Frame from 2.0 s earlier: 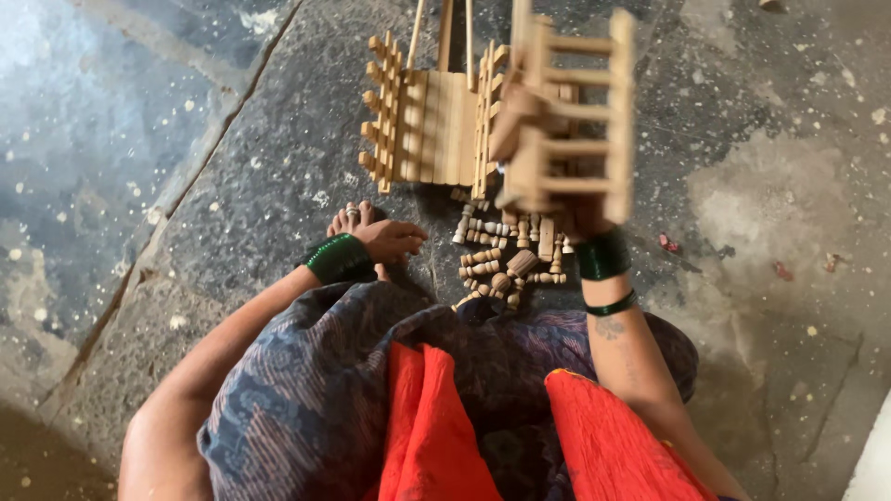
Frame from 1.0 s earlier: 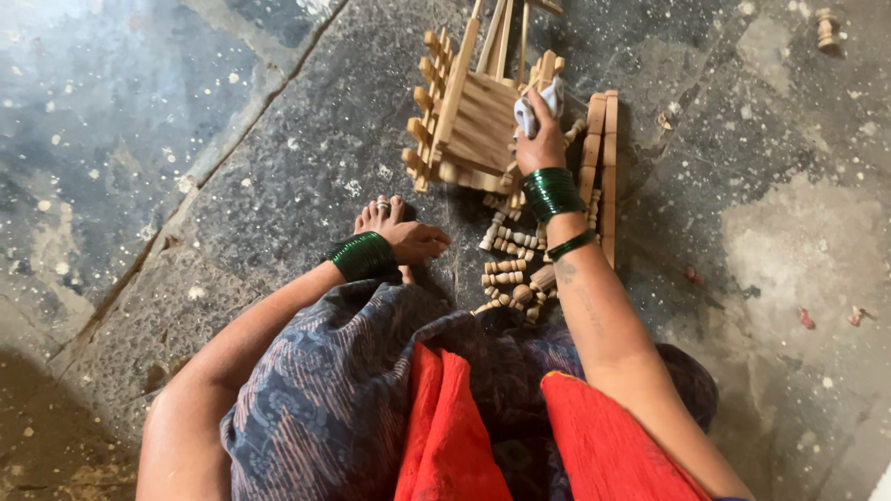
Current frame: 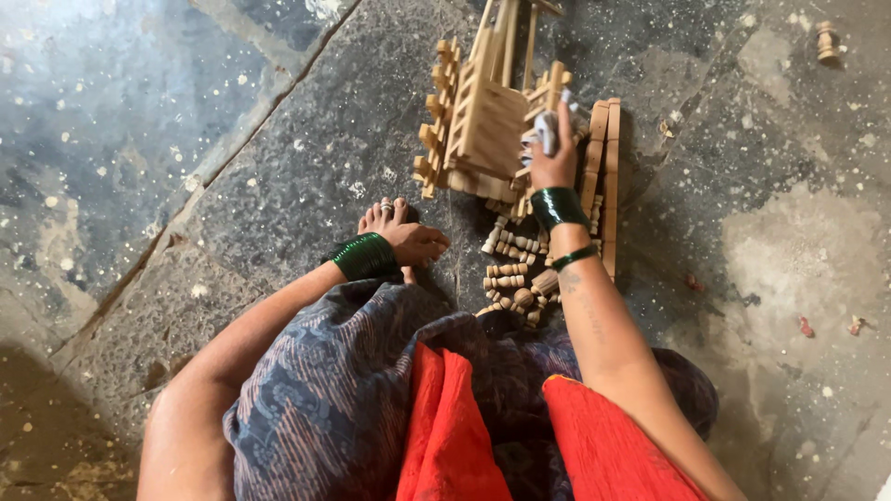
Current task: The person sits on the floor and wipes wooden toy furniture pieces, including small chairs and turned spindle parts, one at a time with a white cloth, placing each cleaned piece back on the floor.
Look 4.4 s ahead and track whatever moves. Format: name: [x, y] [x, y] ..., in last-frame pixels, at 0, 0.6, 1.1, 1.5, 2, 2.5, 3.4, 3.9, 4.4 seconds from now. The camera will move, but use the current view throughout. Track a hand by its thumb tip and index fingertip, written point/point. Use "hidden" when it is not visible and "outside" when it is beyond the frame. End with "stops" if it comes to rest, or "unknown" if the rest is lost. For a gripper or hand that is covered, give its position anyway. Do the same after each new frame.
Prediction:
small wooden toy cart: [497, 122] [526, 97] [478, 120] [475, 132] [472, 131] [480, 131] [480, 129] [477, 126] [473, 118]
white cloth: [544, 132] [590, 89] [530, 108] [533, 119] [585, 136] [580, 161] [527, 80] [520, 119] [513, 140]
left hand: [440, 252]/[443, 237] [439, 248]/[442, 234] [429, 231]/[430, 203] [428, 200]/[423, 138] [436, 198]/[425, 139] [429, 194]/[414, 133] [441, 203]/[432, 139] [440, 215]/[431, 149] [432, 218]/[415, 154]
right hand: [534, 133]/[568, 87] [573, 112]/[596, 62] [513, 129]/[530, 78] [512, 137]/[528, 94] [580, 147]/[591, 125] [582, 170]/[592, 149] [517, 122]/[530, 100] [509, 180]/[490, 151] [507, 153]/[505, 150]

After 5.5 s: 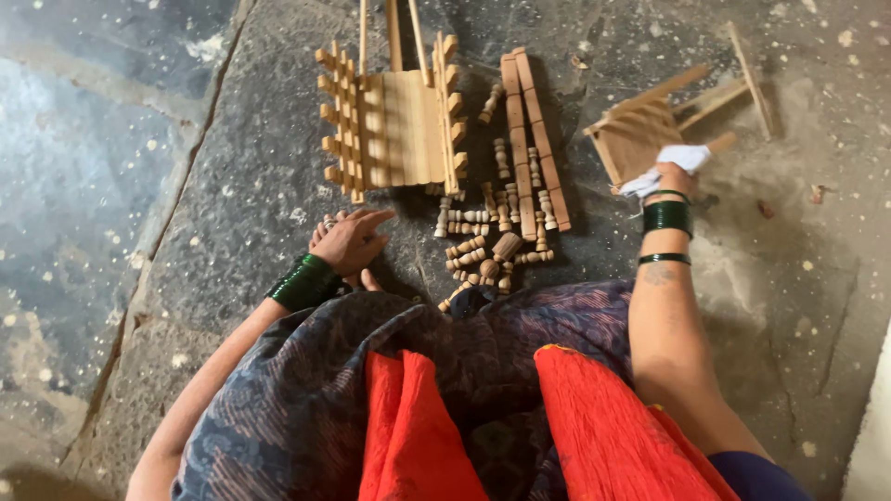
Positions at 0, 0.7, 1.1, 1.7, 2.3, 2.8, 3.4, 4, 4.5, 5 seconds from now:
white cloth: [665, 167] [534, 178] [546, 173] [499, 218] [483, 233] [459, 251] [423, 269] [479, 230] [483, 271] [512, 219]
notched wooden stick: [542, 138] [534, 127] [536, 125] [412, 195] [448, 210] [410, 235] [344, 244] [377, 237] [377, 230] [398, 219]
pile of turned wooden spindles: [496, 234] [496, 234] [496, 234] [496, 234] [496, 234] [496, 234] [505, 228] [523, 224] [528, 216] [541, 180]
left hand: [384, 240]/[390, 211] [383, 251]/[392, 227] [380, 251]/[388, 227] [379, 202]/[351, 144] [446, 237]/[444, 218] [416, 243]/[385, 234] [380, 233]/[350, 235] [388, 218]/[369, 216] [389, 200]/[365, 202] [398, 199]/[380, 193]
right hand: [662, 141]/[672, 134] [538, 182]/[542, 147] [541, 169]/[561, 156] [479, 225]/[481, 206] [447, 226]/[454, 209] [435, 249]/[427, 221] [426, 261]/[408, 240] [499, 223]/[472, 200] [442, 295]/[421, 285] [507, 234]/[490, 234]

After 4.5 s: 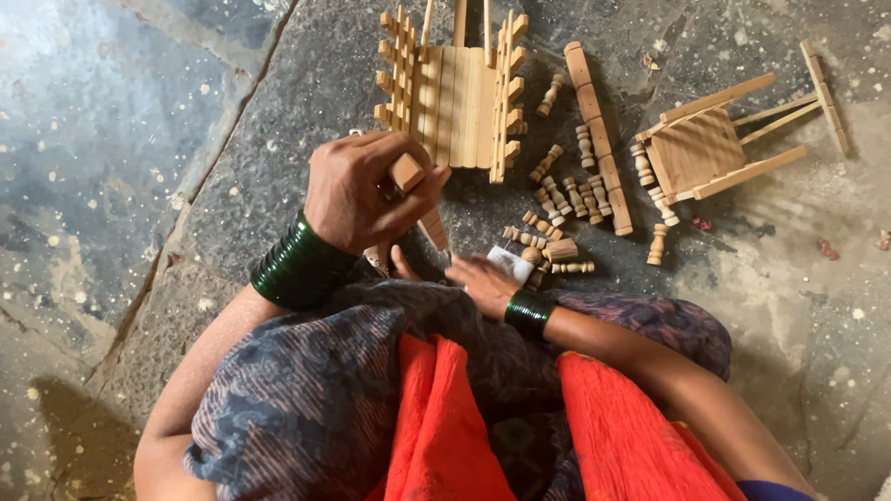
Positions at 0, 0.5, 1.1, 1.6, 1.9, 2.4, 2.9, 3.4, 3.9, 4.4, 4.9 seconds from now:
large wooden toy cart: [452, 104] [452, 104] [452, 104] [454, 100] [457, 99] [468, 69] stops
white cloth: [510, 264] [548, 216] [517, 179] [505, 160] [511, 171] [513, 151] [544, 159] [481, 218] [494, 209] [514, 212] [497, 217]
notched wooden stick: [425, 206] [446, 198] [447, 203] [441, 212] [439, 213] [439, 211] [430, 204] [457, 179] [473, 198] [487, 214] [481, 209]
pile of turned wooden spindles: [568, 216] [588, 181] stops
left hand: [441, 176]/[416, 175] [450, 177]/[431, 168] [438, 193]/[426, 174] [431, 206]/[426, 183] [431, 206]/[424, 183] [440, 201]/[432, 184] [422, 179]/[415, 161] [451, 181]/[455, 162] [458, 207]/[469, 205] [440, 235]/[452, 247] [425, 247]/[448, 260]
right hand: [464, 281]/[445, 268] [541, 231]/[523, 228] [519, 141]/[530, 125] [486, 138]/[502, 121] [492, 148]/[497, 145] [502, 117]/[522, 107] [565, 112]/[548, 109] [458, 203]/[466, 176] [460, 206]/[461, 192] [482, 218]/[488, 211] [472, 228]/[479, 214]

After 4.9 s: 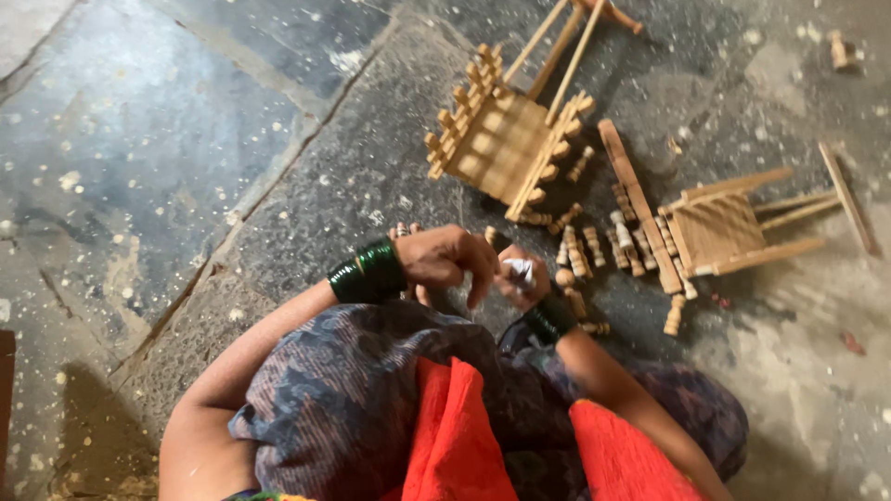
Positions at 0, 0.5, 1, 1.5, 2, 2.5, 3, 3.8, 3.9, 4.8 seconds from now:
white cloth: [518, 270] [517, 267] [535, 266] [492, 250] [522, 263] [491, 254] [510, 257] [495, 270] [480, 271] [486, 225]
notched wooden stick: [505, 259] [508, 246] [509, 237] [502, 222] [507, 226] [490, 216] [501, 215] [483, 169] [491, 149] [514, 121]
left hand: [450, 285]/[469, 299] [495, 263]/[521, 249] [483, 219]/[483, 207] [483, 211]/[483, 203] [474, 216]/[482, 187] [472, 197]/[469, 191] [478, 211]/[484, 178] [466, 203]/[455, 137] [462, 200]/[445, 129] [447, 234]/[464, 211]
right hand: [493, 277]/[500, 265] [487, 263]/[489, 247] [513, 257]/[520, 250] [472, 239]/[478, 217] [500, 251]/[514, 235] [480, 228]/[483, 209] [495, 238]/[511, 214] [477, 265]/[484, 251] [460, 266]/[464, 254] [475, 195]/[473, 206]

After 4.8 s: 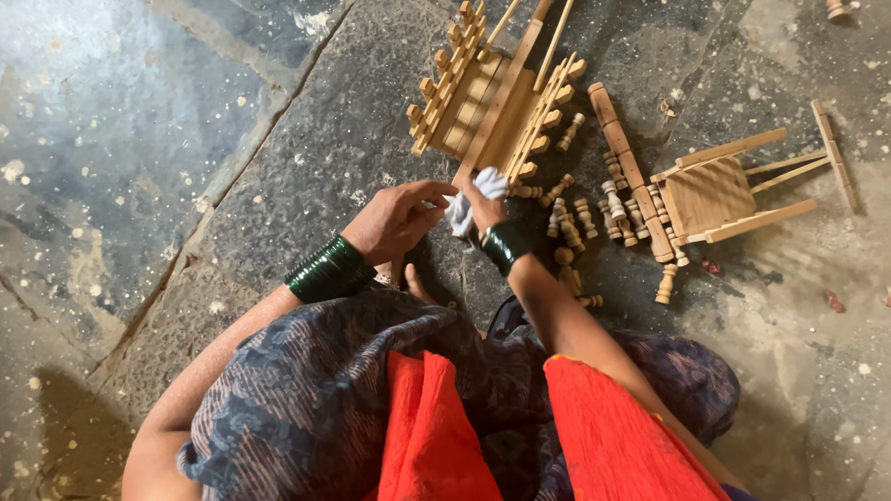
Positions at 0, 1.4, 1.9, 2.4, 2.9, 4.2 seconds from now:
white cloth: [473, 200] [609, 206] [610, 215] [650, 204] [496, 268] [526, 202]
notched wooden stick: [503, 90] [516, 108] stops
notched wooden stick: [629, 171] [627, 172] [627, 179] [667, 127] [465, 231] [490, 224]
pile of turned wooden spindles: [593, 217] [593, 217] [593, 217] [593, 217] [593, 217] [625, 220]
left hand: [435, 216]/[452, 190] [439, 235]/[453, 229] [439, 237]/[452, 230] [440, 233]/[456, 209] [453, 218]/[464, 187] [455, 224]/[461, 198]
right hand: [461, 170]/[459, 181] [606, 206]/[631, 191] [603, 214]/[632, 192] [647, 173]/[654, 173] [481, 268]/[466, 252] [534, 204]/[533, 183]

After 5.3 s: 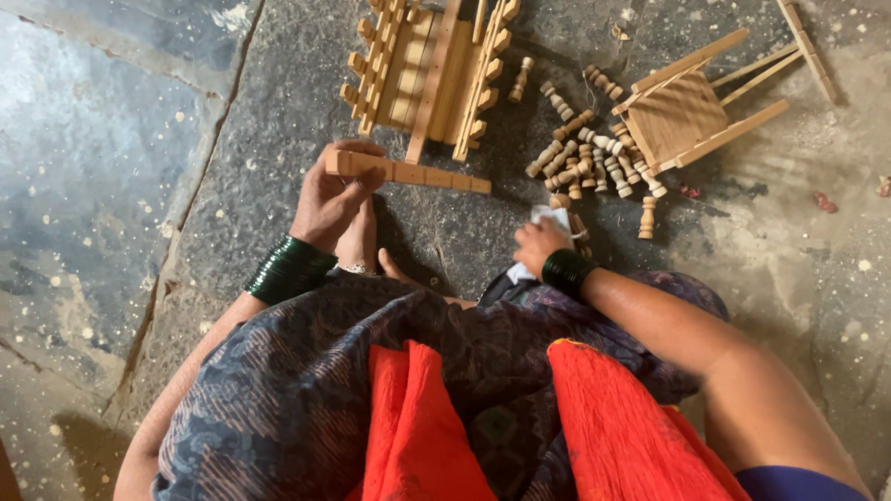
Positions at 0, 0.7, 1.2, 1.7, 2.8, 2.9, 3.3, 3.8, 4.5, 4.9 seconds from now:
white cloth: [543, 234] [581, 137] [451, 175] [502, 227] [452, 231] [459, 227] [474, 217] [469, 194] [593, 113] [476, 180]
notched wooden stick: [409, 173] [427, 186] [410, 171] [440, 184] [443, 204] [443, 201] [446, 152] [582, 158] [524, 147] [537, 167]
pile of turned wooden spindles: [585, 160] [559, 172] stops
left hand: [380, 177]/[378, 154] [395, 181]/[400, 162] [380, 159]/[403, 148] [396, 180]/[411, 155] [420, 227]/[453, 163] [420, 218]/[448, 149] [388, 175]/[360, 86] [425, 220]/[424, 207] [403, 195]/[414, 155] [410, 215]/[425, 173]
right hand: [528, 261]/[525, 262] [620, 132]/[598, 106] [463, 194]/[468, 137] [494, 221]/[484, 213] [450, 224]/[458, 206] [457, 218]/[460, 214] [483, 189]/[474, 191] [492, 192]/[479, 171] [631, 103]/[597, 85] [494, 169]/[480, 165]

